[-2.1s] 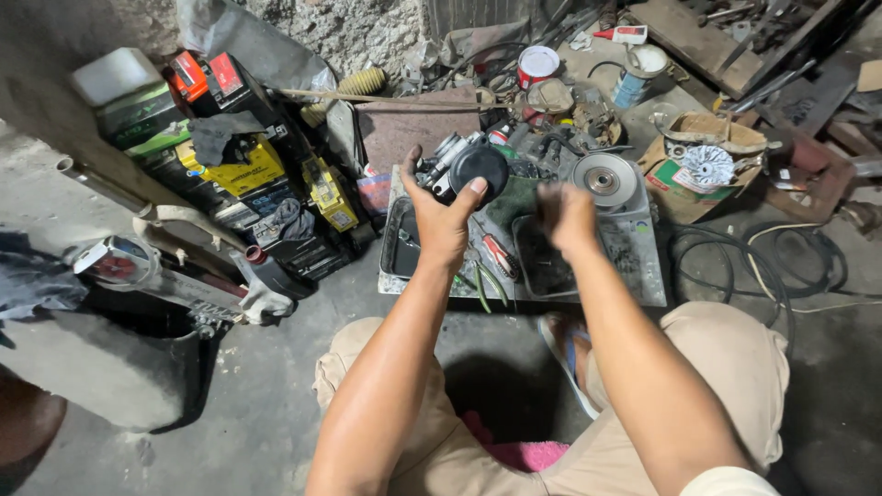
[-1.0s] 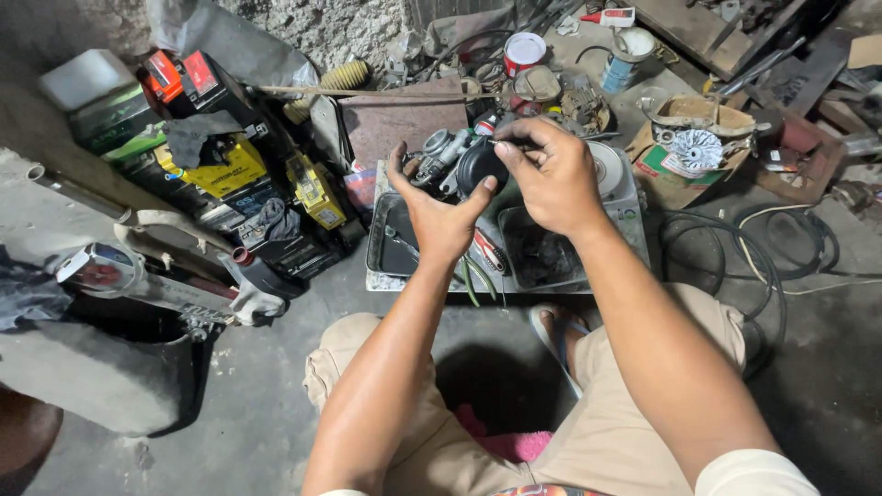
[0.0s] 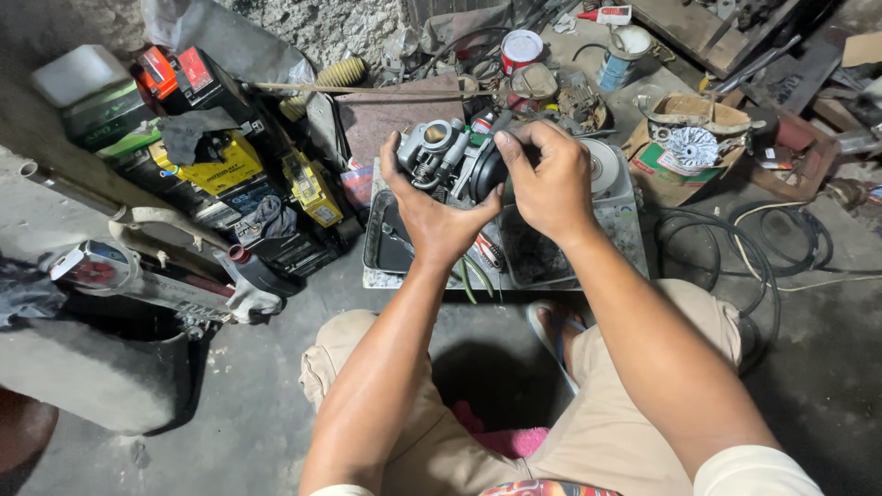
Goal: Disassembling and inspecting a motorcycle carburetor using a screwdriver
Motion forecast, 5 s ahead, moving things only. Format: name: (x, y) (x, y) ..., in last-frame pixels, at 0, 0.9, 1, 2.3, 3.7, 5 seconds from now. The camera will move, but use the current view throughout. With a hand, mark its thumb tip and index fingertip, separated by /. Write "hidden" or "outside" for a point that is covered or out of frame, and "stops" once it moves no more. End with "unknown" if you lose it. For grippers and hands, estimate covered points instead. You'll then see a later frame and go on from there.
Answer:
metal carburetor with black cap: (452, 160) (449, 157) (441, 157) (406, 151) stops
screwdriver with stars-and-stripes handle: (488, 251) (488, 251) (488, 251) hidden (538, 148) (540, 146)
left hand: (499, 185)/(385, 133) (487, 178)/(379, 136) (473, 172)/(373, 139) (431, 160)/(329, 138) (453, 169)/(342, 128) (446, 176)/(340, 129)
right hand: (502, 135)/(511, 150) (514, 122)/(508, 131) (514, 127)/(510, 129) (497, 186)/(507, 189) (573, 133)/(570, 130) (596, 120)/(577, 150)

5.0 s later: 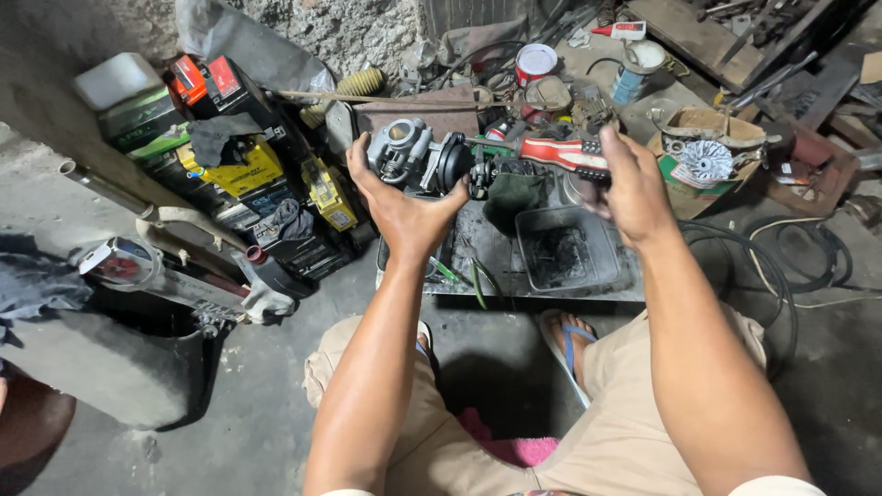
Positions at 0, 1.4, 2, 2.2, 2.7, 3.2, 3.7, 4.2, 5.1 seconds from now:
right hand: (610, 128)/(590, 157) (587, 151)/(585, 141) (573, 161)/(580, 135) (604, 137)/(587, 177) (574, 159)/(570, 150) (605, 133)/(582, 171) (581, 154)/(575, 152) (597, 139)/(579, 168) (572, 166)/(576, 154)

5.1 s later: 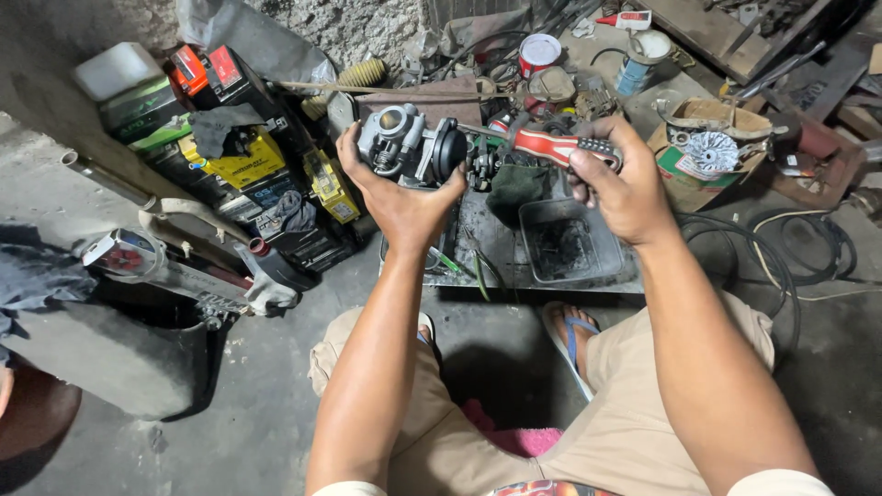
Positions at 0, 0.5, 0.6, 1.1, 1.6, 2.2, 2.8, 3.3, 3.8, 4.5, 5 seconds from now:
metal carburetor with black cap: (412, 146) (410, 146) (404, 145) (406, 146) (408, 142) (419, 143) (449, 148) (439, 150) (444, 149) stops
screwdriver with stars-and-stripes handle: (547, 146) (562, 121) (561, 110) (483, 227) (494, 233) stops
left hand: (460, 164)/(350, 123) (417, 143)/(350, 145) (412, 137)/(358, 148) (366, 135)/(385, 133) (388, 146)/(366, 137) (401, 152)/(377, 133) (439, 166)/(411, 136) (419, 160)/(403, 140) (428, 150)/(407, 142) stops
right hand: (577, 153)/(581, 141) (610, 115)/(600, 123) (562, 132)/(568, 123) (502, 262)/(502, 254) (513, 237)/(512, 238) (465, 193)/(501, 107) (447, 195)/(477, 128) (518, 149)/(507, 135) (553, 258)/(562, 245) (554, 252)/(558, 251) (531, 254)/(539, 246)

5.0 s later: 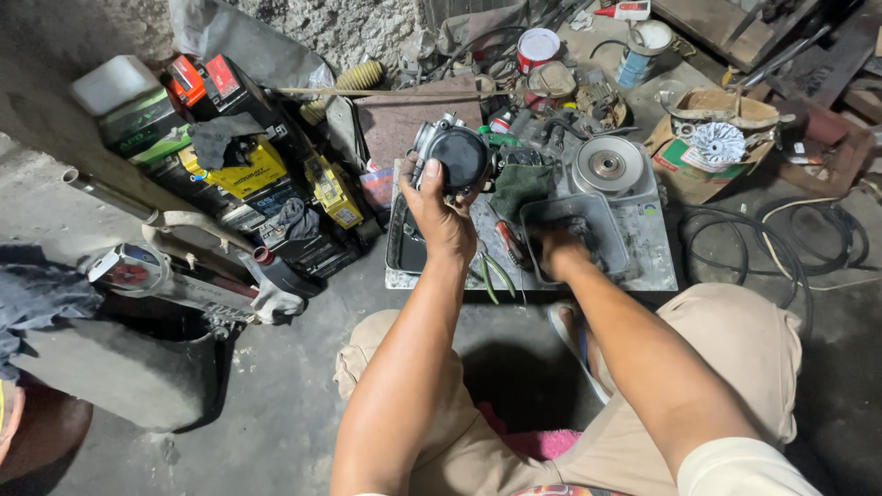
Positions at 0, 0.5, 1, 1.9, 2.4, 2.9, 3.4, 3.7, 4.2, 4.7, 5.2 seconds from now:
metal carburetor with black cap: (451, 157) (449, 156) (447, 157) (452, 153) (447, 152) (443, 153) (433, 157) (423, 154) (420, 156) (408, 152) (413, 152)
screwdriver with stars-and-stripes handle: (507, 238) (507, 238) (507, 238) (507, 238) (507, 238) (507, 238) (500, 240) (500, 230) (503, 229) (552, 138) (533, 171)
small metal screw: hidden hidden hidden (490, 171) (483, 175) (463, 183) hidden hidden hidden hidden hidden
left hand: (432, 158)/(413, 152) (431, 156)/(413, 152) (433, 157)/(413, 151) (452, 149)/(416, 158) (453, 147)/(404, 158) (446, 147)/(404, 160) (421, 147)/(390, 168) (410, 148)/(377, 173) (395, 145)/(375, 164) (396, 157)/(354, 159) (411, 146)/(345, 159)
right hand: (536, 254)/(544, 246) (549, 241)/(567, 222) (569, 232)/(584, 230) (496, 175)/(504, 140) (488, 174)/(506, 152) (472, 184)/(470, 180) (504, 247)/(507, 246) (495, 221)/(506, 240) (500, 230)/(519, 247) (569, 128)/(588, 122) (534, 172)/(562, 154)

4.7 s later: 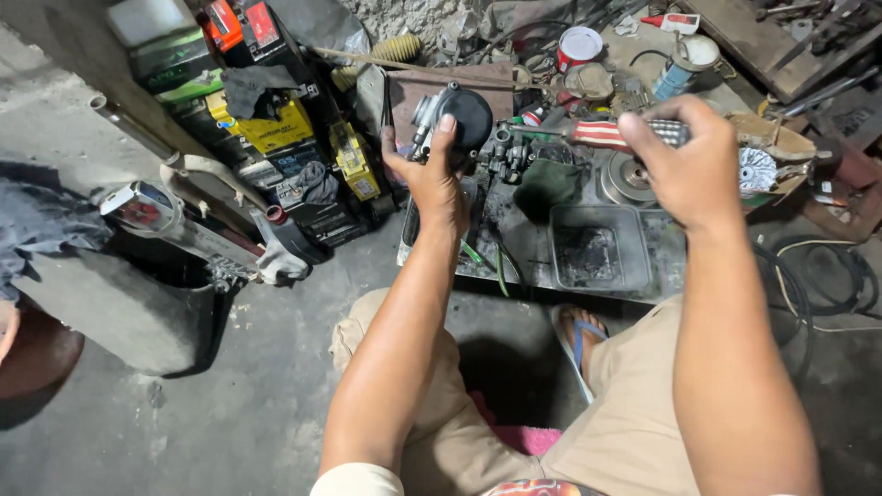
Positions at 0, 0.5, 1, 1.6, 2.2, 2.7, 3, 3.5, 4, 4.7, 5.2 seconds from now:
screwdriver with stars-and-stripes handle: (601, 134) (578, 165) (580, 165) (579, 182) (569, 178) (573, 166) (571, 168) (570, 177) (565, 173) (585, 169) (603, 156)
left hand: (442, 130)/(394, 126) (455, 121)/(384, 125) (463, 118)/(383, 120) (492, 137)/(382, 113) (493, 134)/(369, 109) (493, 131)/(369, 103) (492, 130)/(366, 109) (493, 136)/(367, 109) (494, 131)/(366, 107) (473, 127)/(367, 117) (399, 122)/(446, 107)
right hand: (625, 125)/(644, 122) (582, 165)/(613, 151) (593, 160)/(620, 152) (607, 183)/(627, 156) (625, 151)/(611, 184) (610, 170)/(608, 156) (600, 174)/(605, 154) (615, 156)/(601, 186) (596, 177)/(596, 165) (618, 157)/(617, 164) (574, 171)/(584, 169)

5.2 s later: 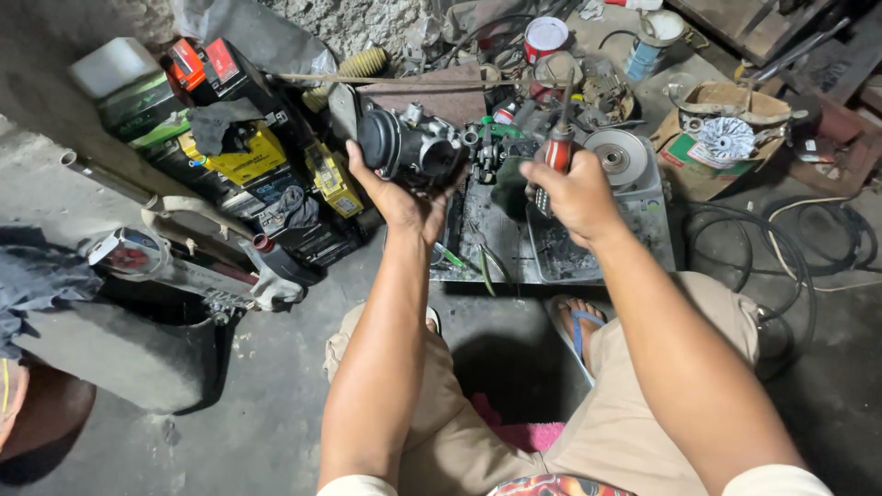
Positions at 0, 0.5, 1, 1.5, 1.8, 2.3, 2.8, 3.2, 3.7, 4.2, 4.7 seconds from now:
metal carburetor with black cap: (412, 146) (455, 151) (484, 126) (465, 145) (460, 153) (439, 150) (436, 153) (438, 152) (438, 153) (438, 155) (449, 148)
screwdriver with stars-and-stripes handle: (558, 152) (529, 158) (566, 139) (528, 170) (544, 148) (565, 216) (559, 246) (557, 243) (547, 240) (548, 233) (571, 147)
left hand: (349, 144)/(398, 124) (378, 125)/(456, 144) (410, 132)/(441, 137) (433, 154)/(434, 124) (436, 141)/(452, 142) (418, 132)/(435, 143) (394, 129)/(432, 136) (396, 129)/(432, 133) (398, 127)/(431, 134) (398, 128)/(430, 136) (416, 130)/(448, 137)
right hand: (531, 169)/(541, 166) (489, 198)/(501, 141) (511, 144)/(527, 127) (521, 136)/(502, 166) (525, 145)/(529, 171) (565, 226)/(566, 218) (555, 264)/(561, 239) (548, 254)/(562, 223) (543, 252)/(540, 239) (544, 247)/(552, 245) (531, 145)/(538, 124)

